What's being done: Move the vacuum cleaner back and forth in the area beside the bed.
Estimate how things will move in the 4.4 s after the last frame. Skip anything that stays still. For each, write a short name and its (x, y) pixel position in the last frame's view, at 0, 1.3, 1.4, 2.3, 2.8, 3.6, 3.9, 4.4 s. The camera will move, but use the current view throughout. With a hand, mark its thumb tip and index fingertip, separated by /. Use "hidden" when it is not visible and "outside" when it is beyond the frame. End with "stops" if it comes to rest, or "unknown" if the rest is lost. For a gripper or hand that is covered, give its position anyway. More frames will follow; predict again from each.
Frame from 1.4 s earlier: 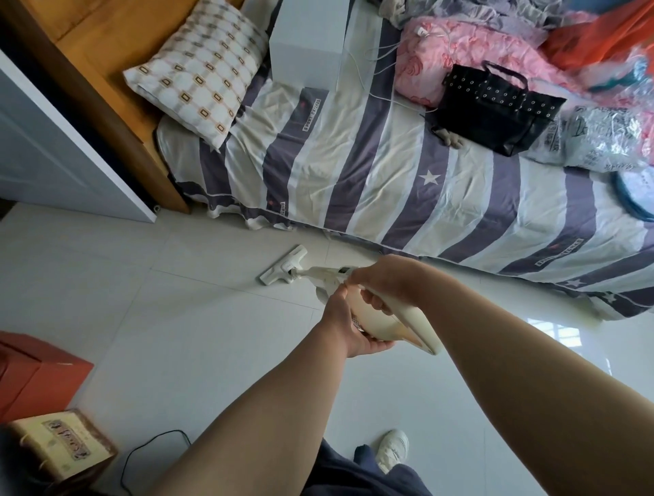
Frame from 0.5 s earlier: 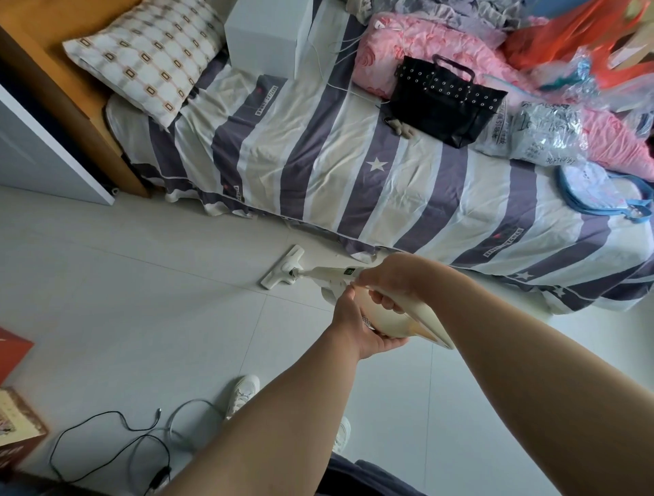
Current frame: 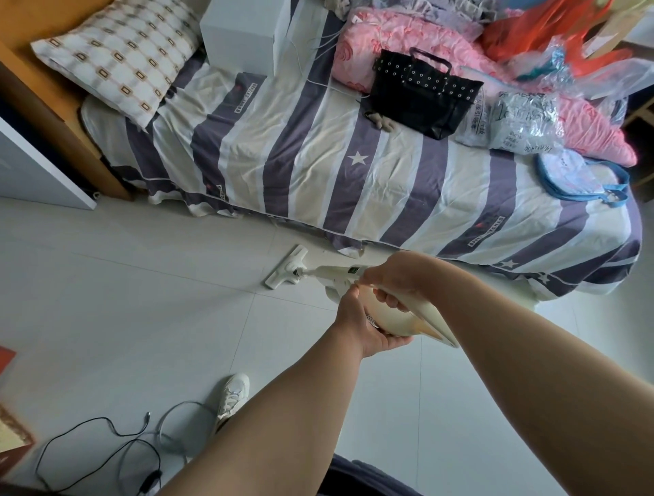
cream stick vacuum cleaner: (380, 313) (436, 317) (437, 320) (426, 331) (431, 332) (536, 361) (558, 366) (541, 350)
left hand: (367, 280)/(389, 297) (429, 284)/(442, 304) (432, 287)/(444, 307) (431, 300)/(439, 319) (434, 305)/(444, 319) (520, 326)/(534, 341) (544, 333)/(556, 346) (529, 315)/(535, 336)
right hand: (363, 282)/(383, 297) (426, 285)/(445, 299) (430, 286)/(447, 301) (422, 292)/(435, 309) (423, 292)/(439, 310) (530, 326)/(561, 346) (555, 334)/(590, 353) (541, 316)/(568, 334)

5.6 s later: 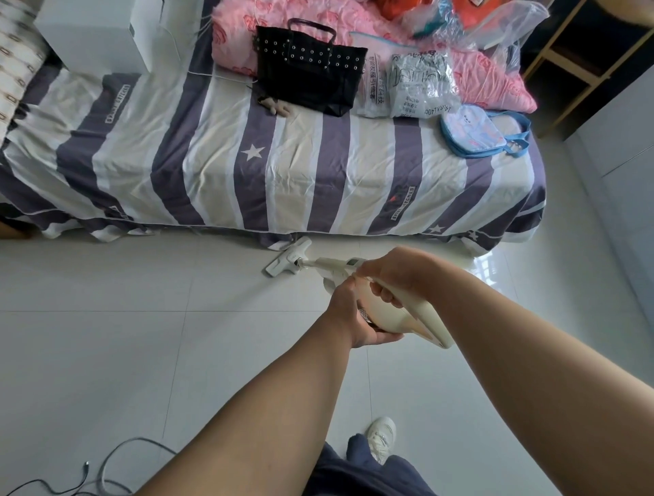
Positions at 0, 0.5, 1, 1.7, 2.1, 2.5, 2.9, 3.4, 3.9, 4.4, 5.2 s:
cream stick vacuum cleaner: (374, 308) (426, 311) (454, 330) (482, 358) (461, 357) (410, 336) (380, 321) (385, 334) (384, 393) (328, 412) (183, 326)
left hand: (376, 277)/(385, 291) (418, 275)/(424, 294) (444, 295)/(446, 313) (478, 317)/(473, 343) (454, 312)/(451, 345) (408, 297)/(404, 328) (385, 282)/(379, 313) (396, 305)/(392, 324) (396, 358)/(394, 375) (349, 378)/(339, 399) (212, 307)/(207, 333)
right hand: (363, 274)/(379, 289) (416, 278)/(432, 290) (443, 293)/(458, 306) (467, 317)/(482, 333) (444, 314)/(460, 331) (394, 293)/(403, 308) (369, 277)/(376, 291) (377, 296)/(389, 316) (383, 352)/(394, 382) (333, 362)/(332, 385) (200, 284)/(195, 297)

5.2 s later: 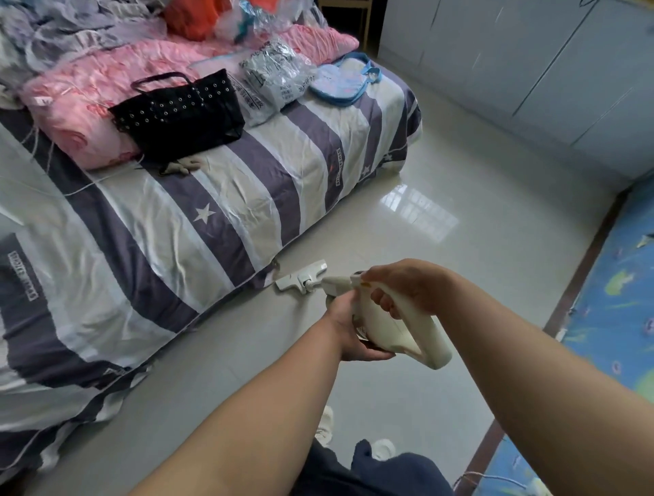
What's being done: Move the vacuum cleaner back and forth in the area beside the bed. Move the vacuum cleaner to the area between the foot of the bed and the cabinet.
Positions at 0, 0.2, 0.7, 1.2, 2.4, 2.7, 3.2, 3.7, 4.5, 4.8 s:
cream stick vacuum cleaner: (374, 318) (362, 331) (365, 398) (341, 425) (181, 378) (188, 369) (214, 350) (224, 303) (211, 223) (216, 215)
left hand: (380, 287)/(383, 314) (367, 298)/(372, 324) (373, 360)/(379, 386) (361, 388)/(362, 416) (213, 352)/(197, 389) (208, 351)/(209, 386) (232, 345)/(234, 365) (239, 302)/(240, 319) (229, 222)/(217, 245) (233, 213)/(222, 236)
right hand: (361, 279)/(365, 292) (349, 291)/(353, 305) (354, 358)/(368, 387) (337, 379)/(345, 415) (203, 334)/(187, 349) (212, 321)/(194, 337) (234, 308)/(220, 321) (246, 269)/(232, 279) (235, 200)/(222, 202) (238, 191)/(227, 192)

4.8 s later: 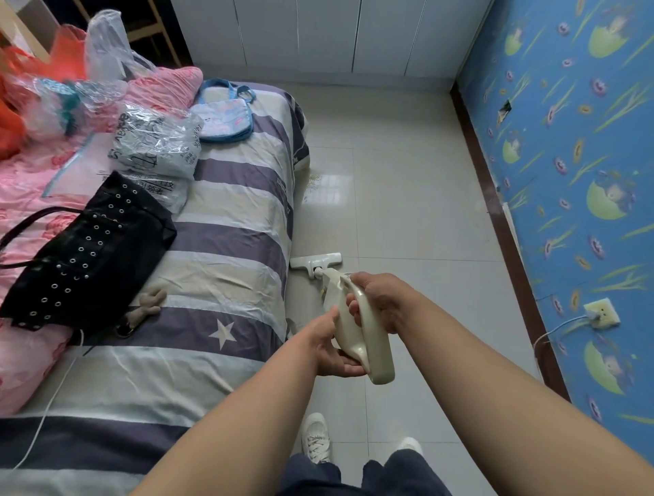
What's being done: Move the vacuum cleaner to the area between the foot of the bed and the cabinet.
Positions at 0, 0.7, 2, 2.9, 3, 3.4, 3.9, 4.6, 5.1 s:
cream stick vacuum cleaner: (343, 320) (348, 298) (326, 339) (353, 269) (356, 262) (360, 248) (348, 228) (321, 205) (324, 186)
left hand: (353, 304)/(365, 334) (350, 285)/(368, 315) (333, 318)/(347, 355) (354, 255)/(368, 285) (355, 249)/(371, 280) (358, 235)/(376, 267) (351, 216)/(366, 247) (327, 195)/(339, 230) (331, 178)/(342, 209)
right hand: (350, 281)/(341, 290) (352, 261)/(348, 272) (332, 299)/(328, 308) (358, 233)/(353, 242) (359, 227)/(356, 236) (360, 213)/(359, 221) (351, 196)/(348, 201) (327, 174)/(321, 179) (329, 155)/(325, 161)

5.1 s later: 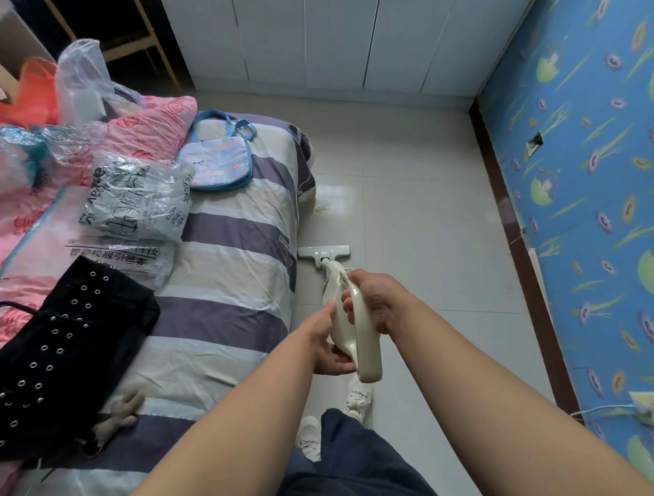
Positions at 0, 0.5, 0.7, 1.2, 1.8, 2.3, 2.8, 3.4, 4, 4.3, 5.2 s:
cream stick vacuum cleaner: (339, 315) (357, 287) (364, 279) (371, 259) (360, 228) (340, 203) (332, 192) (352, 176) (364, 167) (359, 168) (334, 190)
left hand: (347, 298)/(361, 338) (364, 273)/(378, 310) (367, 266)/(382, 296) (373, 246)/(388, 277) (363, 215)/(376, 249) (345, 190)/(354, 227) (333, 182)/(341, 216) (353, 165)/(362, 199) (365, 157)/(378, 189) (369, 164)/(378, 180) (343, 186)/(351, 205)
right hand: (347, 277)/(341, 288) (361, 250)/(358, 262) (367, 242)/(363, 254) (374, 224)/(371, 234) (366, 194)/(360, 202) (345, 169)/(340, 177) (340, 160)/(334, 166) (358, 145)/(353, 151) (369, 137)/(365, 143) (363, 141)/(359, 147) (343, 159)/(337, 165)

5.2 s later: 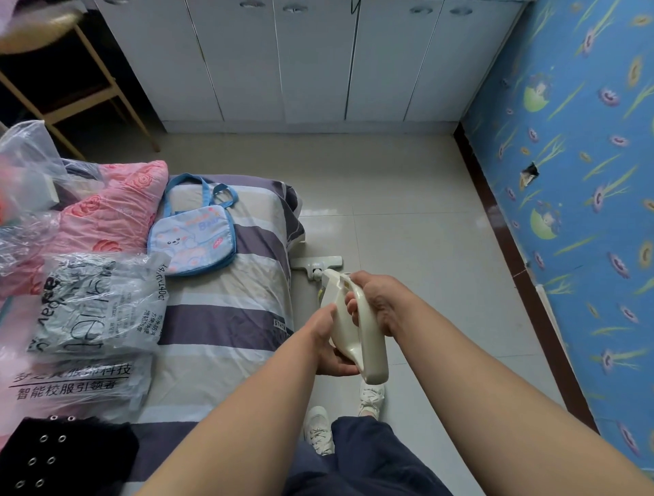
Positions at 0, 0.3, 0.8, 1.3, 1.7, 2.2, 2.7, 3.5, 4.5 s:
cream stick vacuum cleaner: (342, 317) (345, 294) (369, 250) (392, 228) (395, 213) (380, 177) (385, 143) (410, 103) (374, 81)
left hand: (352, 308)/(364, 330) (355, 283)/(365, 308) (379, 239)/(391, 259) (396, 218)/(414, 235) (398, 206)/(415, 218) (384, 176)/(402, 182) (390, 142)/(407, 141) (413, 101)/(419, 99) (376, 79)/(385, 73)
right hand: (349, 278)/(343, 290) (351, 259)/(348, 268) (370, 218)/(366, 228) (390, 199)/(388, 207) (390, 184)/(392, 193) (375, 150)/(377, 159) (377, 124)/(382, 129) (397, 91)/(402, 97) (361, 69)/(366, 74)

